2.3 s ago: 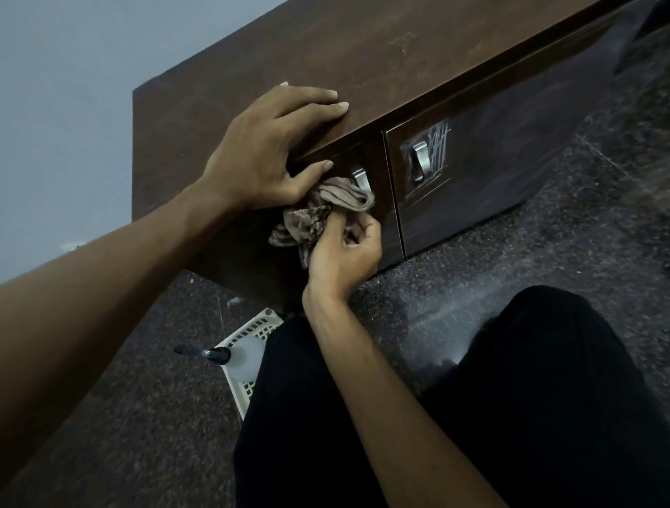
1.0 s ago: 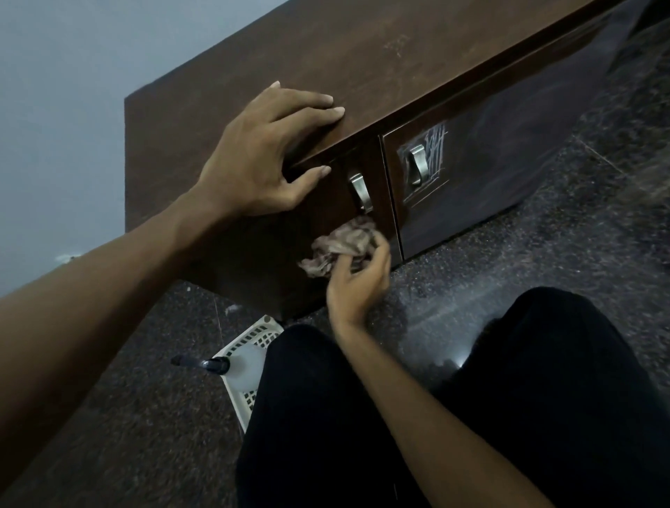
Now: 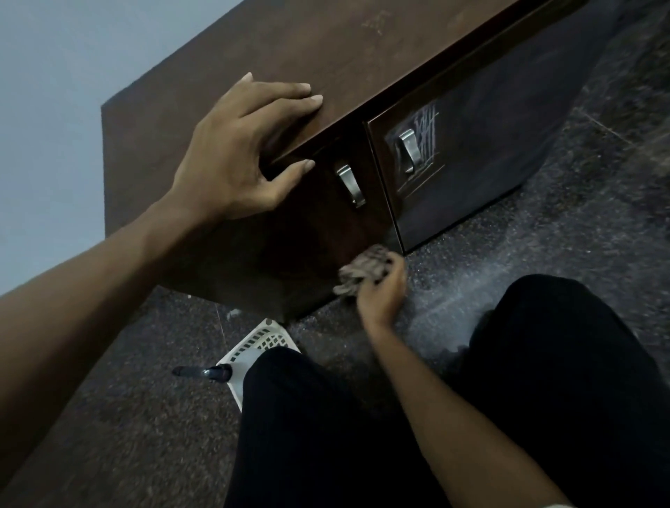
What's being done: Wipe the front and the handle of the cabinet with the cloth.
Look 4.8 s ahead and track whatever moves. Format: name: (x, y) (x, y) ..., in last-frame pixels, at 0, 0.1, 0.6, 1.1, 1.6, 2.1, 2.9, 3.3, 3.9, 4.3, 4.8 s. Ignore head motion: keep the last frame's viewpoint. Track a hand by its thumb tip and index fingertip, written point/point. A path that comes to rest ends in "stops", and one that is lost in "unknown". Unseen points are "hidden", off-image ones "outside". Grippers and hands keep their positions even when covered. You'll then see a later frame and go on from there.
brown checkered cloth: (363, 270) (395, 254) (302, 274) (362, 220) (370, 196) (370, 196) (383, 236) (349, 193) (351, 238) (368, 218) (363, 226)
right hand: (373, 276)/(382, 257) (404, 258)/(412, 246) (308, 282)/(304, 257) (376, 227)/(389, 194) (388, 215)/(371, 172) (387, 215)/(376, 171) (400, 245)/(397, 220) (362, 193)/(364, 158) (362, 226)/(371, 206) (385, 204)/(396, 187) (380, 215)/(391, 194)

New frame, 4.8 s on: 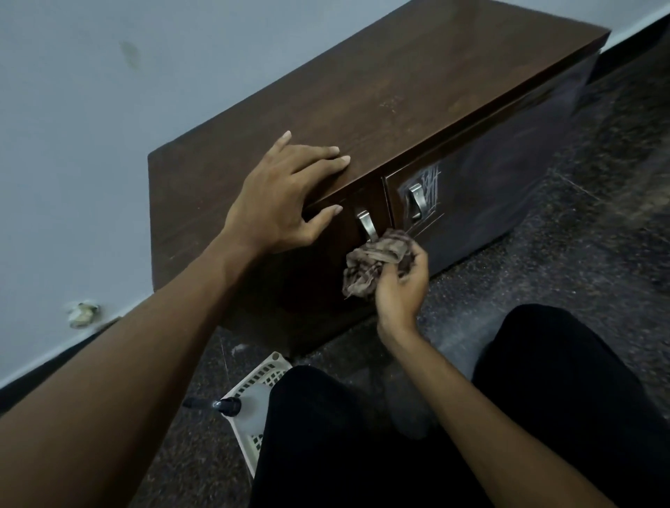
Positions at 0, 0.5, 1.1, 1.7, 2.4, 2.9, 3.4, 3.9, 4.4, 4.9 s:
brown checkered cloth: (376, 263) (390, 212) (394, 221) (399, 255) (393, 262) (392, 254) (394, 235) (447, 225) (441, 230) (406, 263)
left hand: (335, 205)/(338, 158) (336, 204)/(340, 157) (337, 204)/(340, 156) (322, 207)/(371, 174) stops
right hand: (391, 254)/(401, 236) (403, 203)/(419, 201) (404, 220)/(411, 203) (404, 250)/(411, 236) (404, 258)/(408, 236) (401, 252)/(408, 233) (405, 226)/(414, 214) (466, 224)/(474, 213) (461, 230)/(466, 220) (422, 258)/(426, 246)

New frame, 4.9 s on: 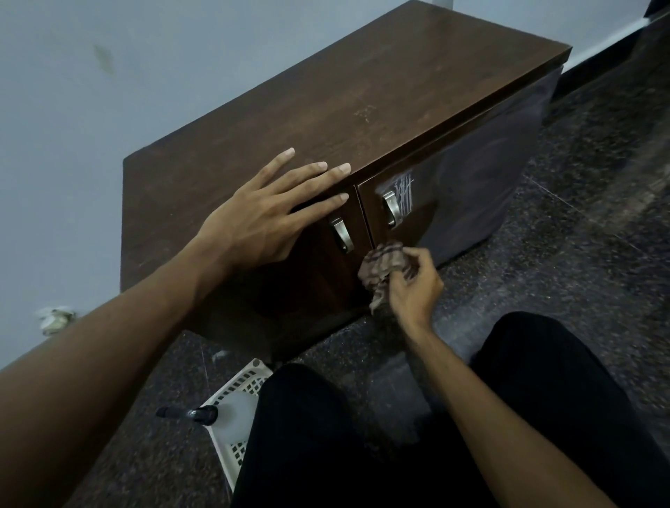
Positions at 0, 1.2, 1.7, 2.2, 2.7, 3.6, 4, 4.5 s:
brown checkered cloth: (383, 269) (376, 301) (440, 236) (429, 250) (415, 260) (434, 219) (420, 228) (415, 223)
right hand: (398, 265)/(402, 252) (391, 299)/(390, 287) (451, 239)/(460, 231) (442, 248)/(449, 240) (429, 261)/(428, 243) (446, 222)/(454, 197) (432, 226)/(436, 213) (427, 222)/(429, 206)

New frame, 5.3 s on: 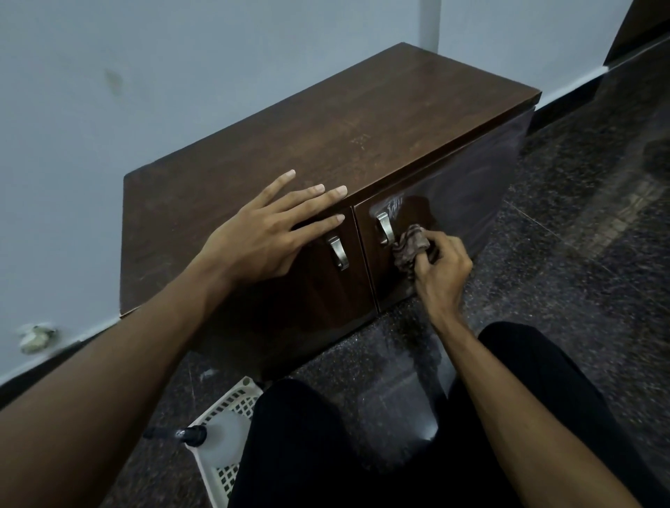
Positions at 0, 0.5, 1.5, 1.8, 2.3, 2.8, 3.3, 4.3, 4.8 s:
brown checkered cloth: (412, 247) (409, 248) (406, 213) (408, 255) (394, 227) (394, 227) (397, 242) (395, 246) (386, 212)
right hand: (424, 246)/(425, 234) (418, 245)/(420, 237) (414, 205)/(417, 189) (413, 249)/(415, 236) (415, 222)/(406, 203) (410, 217)/(405, 201) (410, 229)/(403, 215) (400, 229)/(394, 220) (399, 203)/(403, 183)

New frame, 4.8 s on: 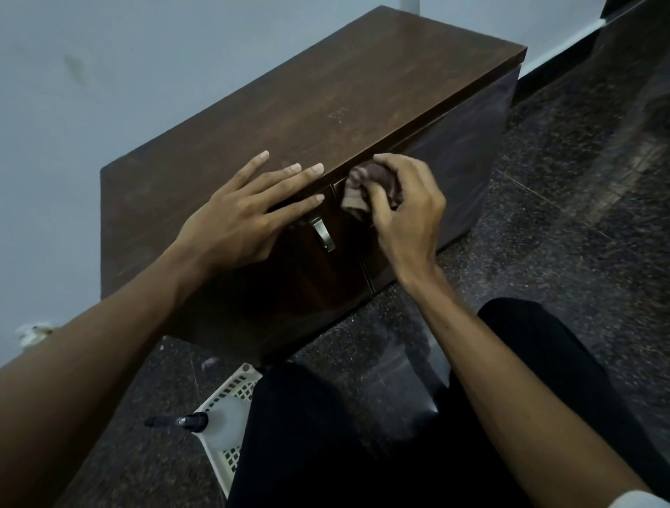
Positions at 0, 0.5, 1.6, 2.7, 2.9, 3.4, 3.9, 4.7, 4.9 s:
brown checkered cloth: (366, 189) (347, 223) (350, 254) (344, 232) (336, 224) (339, 227) (342, 232) (370, 222) (377, 248)
right hand: (379, 178)/(382, 157) (355, 213)/(361, 196) (366, 229)/(368, 242) (344, 233)/(365, 215) (340, 221)/(364, 203) (347, 226)/(367, 207) (348, 239)/(363, 213) (374, 232)/(384, 203) (383, 246)/(391, 223)

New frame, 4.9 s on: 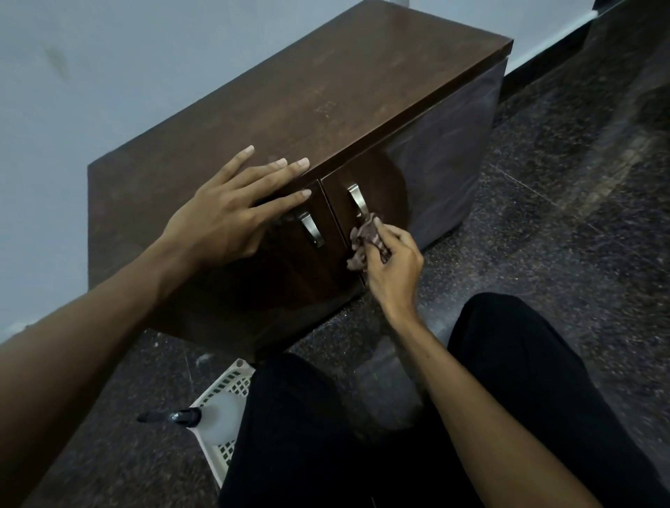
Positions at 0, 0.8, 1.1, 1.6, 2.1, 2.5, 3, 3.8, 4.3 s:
brown checkered cloth: (366, 242) (321, 271) (302, 274) (284, 231) (272, 245) (288, 219) (190, 320) (265, 310) (212, 330)
left hand: (266, 204)/(303, 181) (282, 202)/(286, 152) (268, 181)/(283, 154) (265, 177)/(260, 135) (237, 168)/(231, 134) (203, 166)/(219, 151) (195, 199)/(208, 174) (231, 243)/(221, 184) (232, 243)/(221, 187)
right hand: (372, 240)/(381, 217) (320, 265)/(337, 244) (290, 284)/(306, 258) (303, 234)/(303, 202) (286, 257)/(280, 222) (294, 220)/(310, 196) (172, 335)/(150, 331) (277, 309)/(266, 291) (194, 339)/(175, 335)

